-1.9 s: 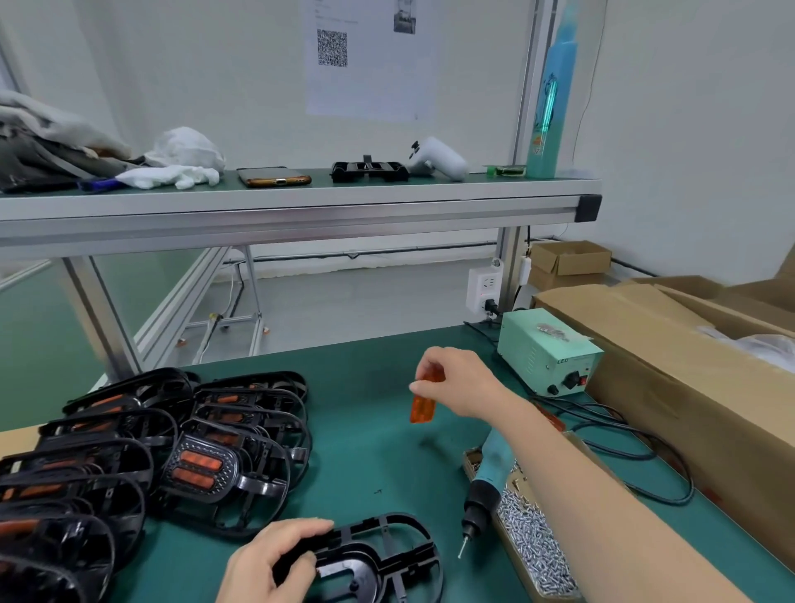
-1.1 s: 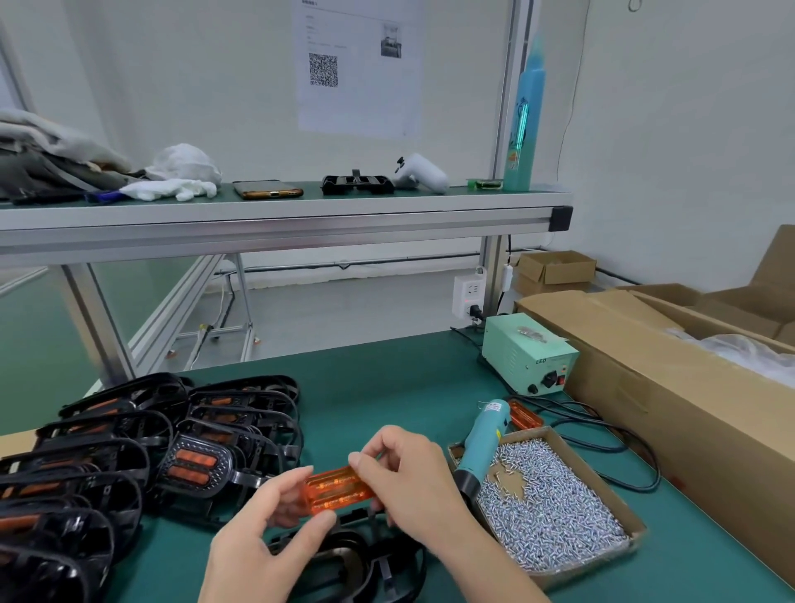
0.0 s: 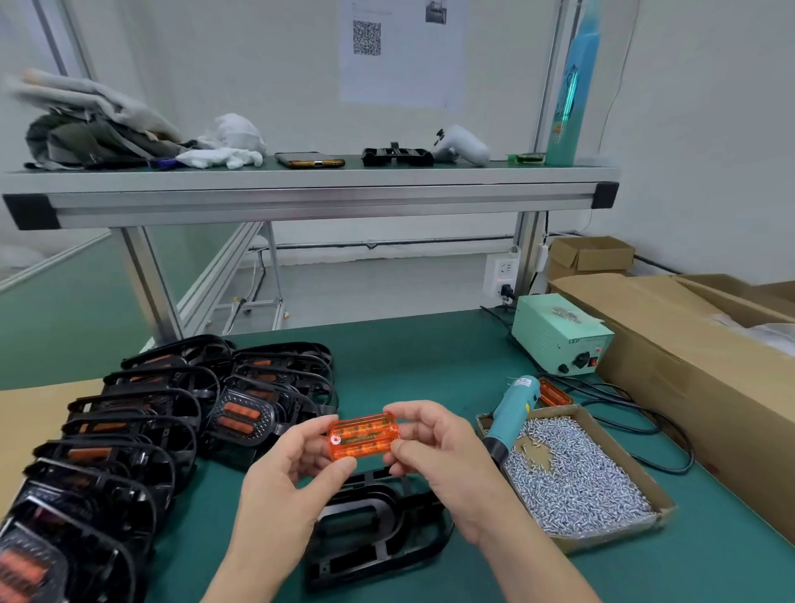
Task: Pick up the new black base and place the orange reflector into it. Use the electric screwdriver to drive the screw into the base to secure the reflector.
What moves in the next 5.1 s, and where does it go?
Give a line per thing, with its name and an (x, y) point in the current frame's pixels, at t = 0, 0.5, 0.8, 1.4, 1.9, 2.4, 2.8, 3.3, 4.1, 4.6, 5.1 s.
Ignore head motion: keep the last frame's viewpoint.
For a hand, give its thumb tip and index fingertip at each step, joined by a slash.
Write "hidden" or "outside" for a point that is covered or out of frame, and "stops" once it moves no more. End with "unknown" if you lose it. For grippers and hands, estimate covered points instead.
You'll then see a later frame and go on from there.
orange reflector: (363, 436) (362, 442) (351, 455) (344, 509) (341, 515) (347, 524) (366, 519) stops
small silver screw: hidden hidden hidden hidden hidden hidden hidden hidden (479, 420) (397, 438) hidden
left hand: (349, 468)/(341, 422) (354, 472)/(341, 423) (346, 475)/(334, 433) (286, 494)/(298, 483) (320, 514)/(330, 510) (325, 523)/(332, 519) (359, 518)/(369, 511) (350, 508)/(368, 510) (391, 478)/(400, 472) (394, 450)/(401, 436) (378, 459)/(375, 458)
right hand: (396, 449)/(383, 415) (398, 453)/(387, 420) (394, 450)/(389, 441) (369, 489)/(371, 488) (366, 494)/(368, 489) (383, 504)/(373, 498) (401, 461)/(404, 462) (520, 478)/(527, 475) (474, 424)/(484, 442) (394, 432)/(406, 467) (489, 406)/(518, 392)

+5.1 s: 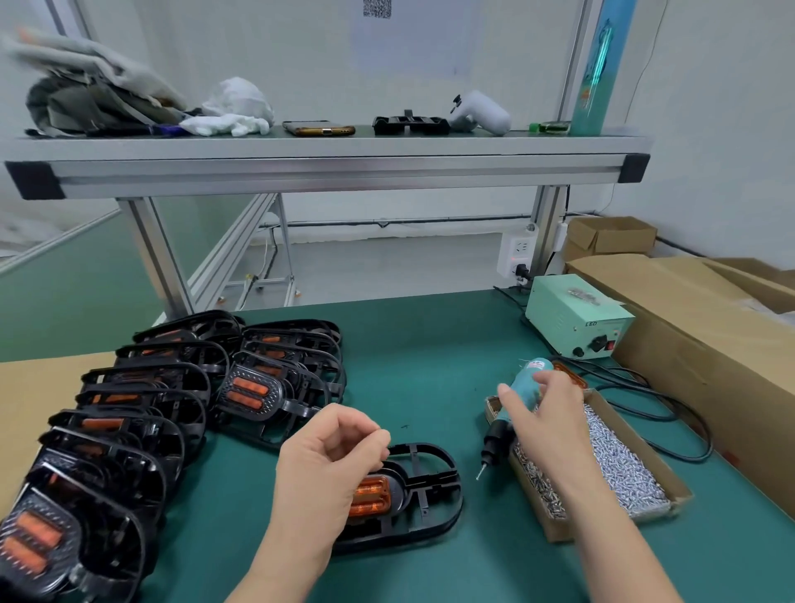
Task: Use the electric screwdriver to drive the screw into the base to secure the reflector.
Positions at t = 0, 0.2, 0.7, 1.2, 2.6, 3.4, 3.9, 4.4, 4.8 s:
teal electric screwdriver: (518, 404) (519, 406) (536, 403) (506, 380) (485, 382) (462, 371) (442, 369) (429, 369) (419, 371)
small silver screw: hidden hidden hidden (405, 478) (388, 460) hidden hidden hidden hidden
left hand: (385, 439)/(381, 438) (388, 442)/(384, 436) (387, 452)/(390, 441) (395, 472)/(399, 479) (383, 469)/(387, 462) (363, 493)/(374, 483) (362, 495)/(371, 488) stops
right hand: (500, 388)/(531, 375) (502, 388)/(546, 374) (510, 366)/(517, 377) (491, 333)/(483, 344) (472, 340)/(472, 353) (428, 349)/(439, 361) (405, 352)/(414, 366) (389, 358)/(400, 374) (380, 363)/(389, 376)

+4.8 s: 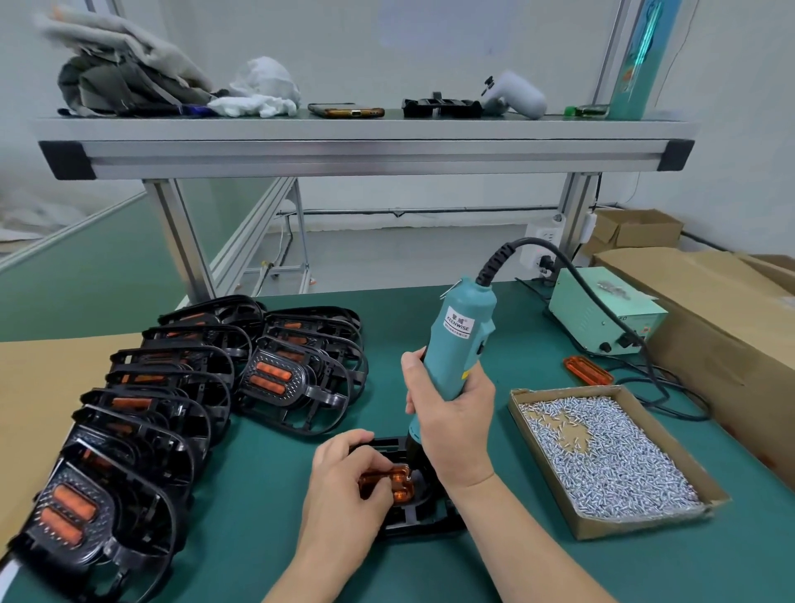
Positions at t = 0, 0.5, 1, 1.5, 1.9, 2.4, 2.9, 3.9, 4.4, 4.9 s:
black plastic pedal base: (405, 490) (408, 492) (415, 488) (417, 482) (419, 479) (413, 477) stops
teal electric screwdriver: (448, 362) (449, 361) (523, 337) (537, 383) stops
left hand: (382, 482)/(393, 477) (382, 483)/(394, 478) (383, 485)/(394, 484) (384, 482)/(398, 476) (385, 481)/(398, 472) (370, 468)/(389, 457) (385, 466)/(392, 456) (386, 469)/(398, 465) (396, 470)/(399, 460) (395, 473)/(400, 463)
right hand: (409, 352)/(417, 366) (409, 355)/(427, 374) (498, 307)/(502, 322) (527, 358)/(536, 373) (538, 362)/(552, 378) (565, 393)/(567, 397) (558, 428)/(555, 432) (565, 410)/(568, 415) (539, 387)/(528, 393) (564, 397)/(555, 404)

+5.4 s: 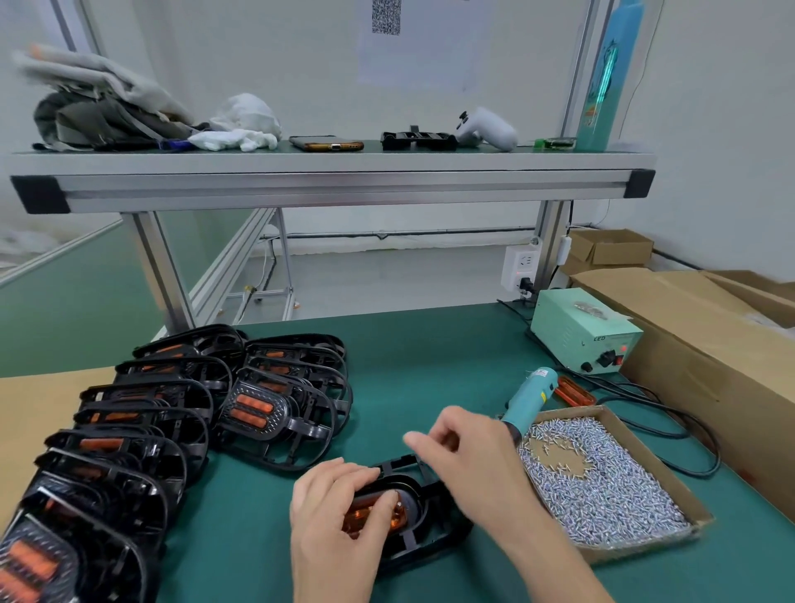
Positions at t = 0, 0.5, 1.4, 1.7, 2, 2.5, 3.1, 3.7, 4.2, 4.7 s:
teal electric screwdriver: (525, 405) (525, 405) (525, 405) (525, 405) (525, 405) (525, 405) (520, 409) (541, 383) (481, 385) (472, 384)
left hand: (394, 493)/(384, 477) (379, 484)/(372, 479) (377, 492)/(381, 482) (374, 483)/(384, 485) (377, 482)/(373, 475) (377, 492)/(376, 483) (384, 493)/(388, 480) (379, 496)/(382, 510) (380, 495)/(380, 494) (382, 493)/(386, 483)
right hand: (405, 431)/(439, 454) (361, 463)/(395, 483) (365, 453)/(392, 480) (363, 455)/(383, 480) (364, 458)/(386, 482) (359, 459)/(386, 482) (482, 412)/(541, 390) (516, 396)/(524, 393) (455, 350)/(452, 360) (450, 346)/(465, 349)

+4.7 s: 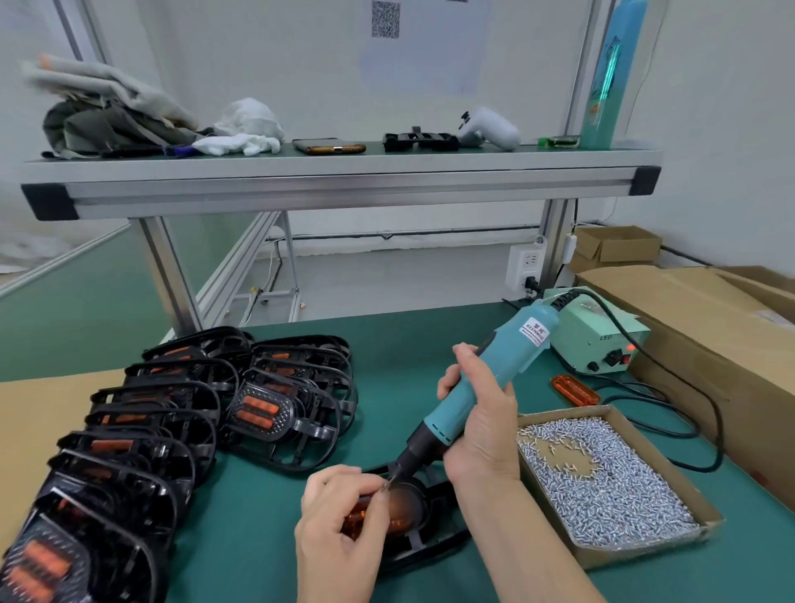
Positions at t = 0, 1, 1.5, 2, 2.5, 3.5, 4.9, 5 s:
teal electric screwdriver: (476, 385) (482, 388) (482, 385) (471, 383) (466, 381) (463, 390) (424, 378) (417, 382)
small silver screw: (386, 487) (386, 485) (385, 482) (382, 488) (386, 487) hidden (360, 506) (350, 513)
left hand: (387, 494)/(391, 484) (386, 499)/(392, 492) (387, 502)/(397, 499) (383, 496)/(383, 498) (388, 497)/(386, 502) (389, 502)/(393, 501) (396, 582)/(328, 436) (395, 582)/(323, 435)
right hand: (453, 347)/(469, 350) (464, 350)/(480, 353) (462, 346)/(478, 349) (447, 349)/(459, 367) (453, 339)/(451, 355) (446, 356)/(447, 365) (397, 350)/(407, 364) (386, 358)/(397, 370)

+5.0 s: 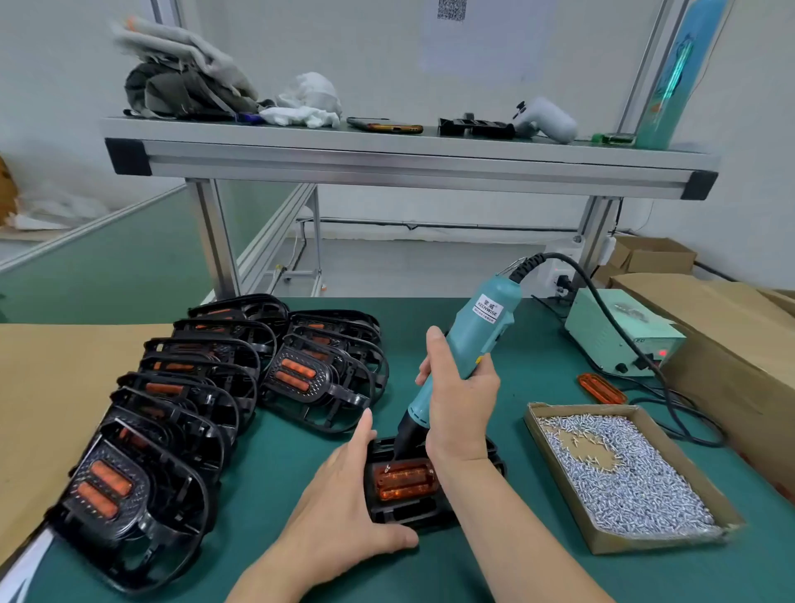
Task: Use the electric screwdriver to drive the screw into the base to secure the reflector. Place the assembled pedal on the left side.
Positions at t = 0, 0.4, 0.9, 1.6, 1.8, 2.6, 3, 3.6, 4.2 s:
orange reflector: (406, 480) (406, 480) (406, 480) (406, 480) (406, 480) (406, 480) (393, 473) (373, 442) (371, 437)
black plastic pedal base: (422, 485) (419, 485) (418, 484) (421, 480) (421, 479) (429, 478) (416, 468) (395, 427) (395, 422)
teal electric screwdriver: (461, 356) (439, 363) (427, 359) (410, 354) (419, 355) (554, 394) (559, 403) (562, 409) (562, 409)
left hand: (420, 539)/(361, 399) (420, 538)/(359, 401) (419, 539)/(358, 399) (416, 531)/(372, 396) (418, 534)/(365, 396) (423, 530)/(365, 401) (409, 521)/(364, 406) (375, 465)/(355, 407) (368, 457)/(355, 415)
right hand: (431, 331)/(438, 344) (416, 340)/(425, 355) (400, 345)/(409, 360) (367, 356)/(387, 379) (380, 352)/(391, 372) (538, 370)/(550, 380) (547, 386)/(578, 384) (539, 382)/(552, 345) (447, 408)/(434, 373)

